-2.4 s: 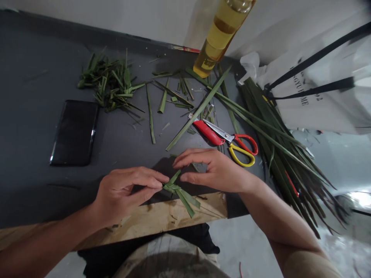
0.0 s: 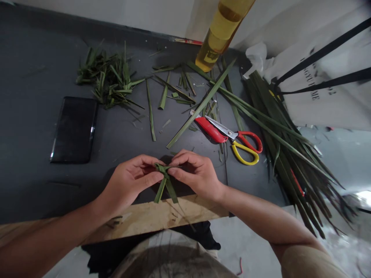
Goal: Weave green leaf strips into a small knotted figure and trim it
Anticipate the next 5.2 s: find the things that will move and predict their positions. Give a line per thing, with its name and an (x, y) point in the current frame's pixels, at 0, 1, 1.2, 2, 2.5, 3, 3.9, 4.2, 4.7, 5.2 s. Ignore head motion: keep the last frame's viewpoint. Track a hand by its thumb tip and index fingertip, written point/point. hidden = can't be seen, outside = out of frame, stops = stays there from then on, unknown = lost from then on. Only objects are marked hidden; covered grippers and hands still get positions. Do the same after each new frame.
woven green leaf figure: (165, 173) (164, 183) (167, 181) (160, 170) (158, 168) (161, 170) (160, 171) (154, 164) (147, 158) (147, 159)
red and yellow handled scissors: (234, 137) (234, 137) (234, 137) (234, 137) (234, 137) (234, 137) (234, 137) (234, 137) (233, 137) (249, 148)
left hand: (164, 174)/(162, 167) (168, 180)/(158, 159) (168, 181)/(159, 159) (161, 167)/(156, 157) (164, 174)/(164, 172) (167, 178)/(167, 178) (165, 176)/(164, 181) (159, 164)/(159, 172) (154, 156)/(154, 155) (152, 159)/(152, 156)
right hand: (166, 173)/(168, 171) (161, 173)/(165, 171) (163, 176)/(169, 176) (166, 172)/(173, 175) (168, 172)/(172, 177) (163, 175)/(168, 183) (166, 180)/(170, 184) (187, 170)/(189, 172) (242, 150)/(240, 134) (239, 155)/(243, 134)

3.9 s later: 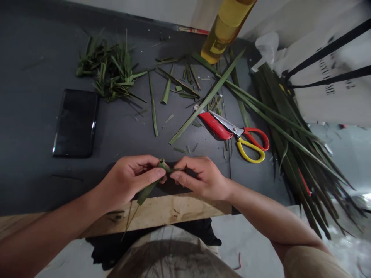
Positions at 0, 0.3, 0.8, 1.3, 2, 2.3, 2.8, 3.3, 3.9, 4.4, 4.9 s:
woven green leaf figure: (162, 168) (156, 160) (149, 154) (149, 155) (143, 163) (144, 161) (145, 164) (145, 157) (131, 141) (133, 143) (136, 143)
red and yellow handled scissors: (239, 134) (239, 134) (239, 134) (256, 145) (201, 162) (200, 160) (200, 160) (201, 157) (202, 159) (198, 160) (197, 161)
left hand: (168, 172)/(166, 177) (162, 160)/(161, 168) (156, 151)/(157, 151) (155, 155)/(155, 152) (143, 156)/(151, 150) (143, 156)/(153, 151) (148, 157)/(157, 154) (147, 152)/(154, 154) (134, 142)/(134, 138) (136, 144)/(134, 136) (137, 143)/(140, 135)
right hand: (169, 177)/(173, 181) (191, 167)/(192, 169) (247, 148)/(246, 131) (244, 152)/(250, 130) (192, 170)/(192, 152) (194, 166)/(192, 150) (193, 160)/(191, 150) (196, 155)/(195, 147) (195, 171)/(194, 151) (191, 172)/(191, 152) (190, 173)/(190, 155)

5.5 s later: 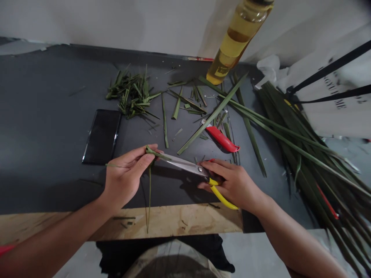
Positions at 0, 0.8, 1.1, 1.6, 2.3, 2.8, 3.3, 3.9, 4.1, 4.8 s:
woven green leaf figure: (151, 153) (152, 153) (153, 153) (156, 156) (154, 155) (156, 157) (162, 169) (167, 199) (169, 201) (172, 192)
red and yellow handled scissors: (204, 171) (205, 172) (205, 172) (204, 170) (205, 170) (205, 170) (240, 139) (243, 144) stops
left hand: (153, 153)/(156, 147) (153, 154)/(157, 147) (155, 154)/(159, 148) (159, 156)/(161, 149) (157, 156)/(161, 150) (158, 157)/(162, 151) (163, 161)/(169, 164) (167, 202)/(166, 195) (167, 200)/(172, 194) (170, 194)/(172, 188)
right hand: (198, 185)/(198, 166) (199, 186)/(198, 167) (198, 184)/(197, 167) (198, 181)/(198, 165) (199, 180)/(199, 165) (199, 178)/(199, 164) (244, 150)/(243, 137) (175, 233)/(180, 225) (176, 243)/(178, 228) (191, 194)/(189, 196)

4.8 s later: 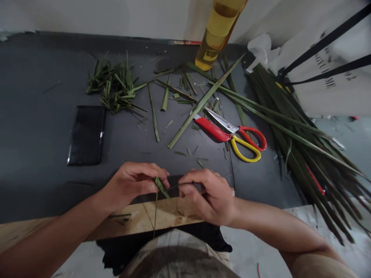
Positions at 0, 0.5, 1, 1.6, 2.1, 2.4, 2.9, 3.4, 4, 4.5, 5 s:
woven green leaf figure: (161, 187) (167, 183) (163, 171) (164, 171) (167, 175) (167, 176) (169, 176) stops
left hand: (160, 190)/(162, 183) (168, 187)/(160, 180) (164, 172)/(156, 167) (165, 174)/(158, 169) (167, 178)/(163, 174) (167, 179)/(164, 177) (167, 180)/(165, 175) (167, 180)/(166, 175) (169, 180)/(167, 177) (169, 179)/(167, 175) (169, 180)/(168, 174)
right hand: (181, 187)/(178, 189) (172, 181)/(171, 182) (173, 180)/(175, 179) (171, 177)/(167, 177) (167, 180)/(166, 177) (168, 180)/(167, 175) (171, 176)/(169, 177) (174, 175)/(169, 177) (175, 176)/(172, 177) (176, 174)/(174, 172) (178, 177)/(171, 166)

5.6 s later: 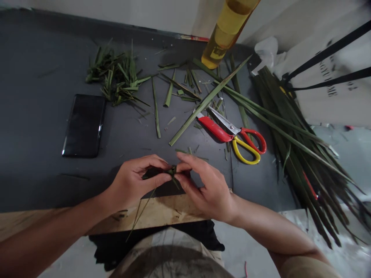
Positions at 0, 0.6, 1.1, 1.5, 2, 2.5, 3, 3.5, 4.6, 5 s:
left hand: (170, 175)/(169, 174) (171, 175)/(169, 175) (171, 176)/(170, 175) (170, 176)/(171, 175) (173, 176)/(170, 168) (171, 172)/(166, 166) (174, 176)/(167, 172) (170, 177)/(169, 173) (171, 177)/(170, 172) (170, 177)/(171, 169)
right hand: (181, 173)/(172, 152) (180, 174)/(172, 150) (181, 173)/(173, 149) (181, 175)/(176, 151) (178, 177)/(177, 161) (174, 176)/(173, 175) (178, 172)/(176, 174) (179, 170)/(175, 174) (179, 172)/(174, 161) (178, 171)/(171, 164)

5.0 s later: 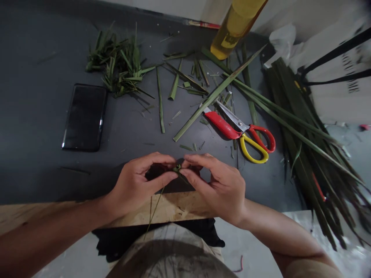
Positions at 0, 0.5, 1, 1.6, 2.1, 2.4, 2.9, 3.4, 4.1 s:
left hand: (174, 174)/(176, 166) (173, 171)/(175, 168) (173, 171)/(174, 168) (170, 170)/(174, 163) (166, 171)/(175, 169) (170, 167)/(176, 166) (168, 168)/(176, 171) (171, 169)/(176, 170) (172, 170)/(176, 166)
right hand: (183, 168)/(177, 161) (182, 168)/(173, 167) (181, 166)/(172, 163) (179, 168)/(173, 171) (174, 173)/(167, 176) (176, 175)/(167, 176) (175, 178)/(165, 177) (178, 164)/(174, 164) (182, 165)/(177, 171)

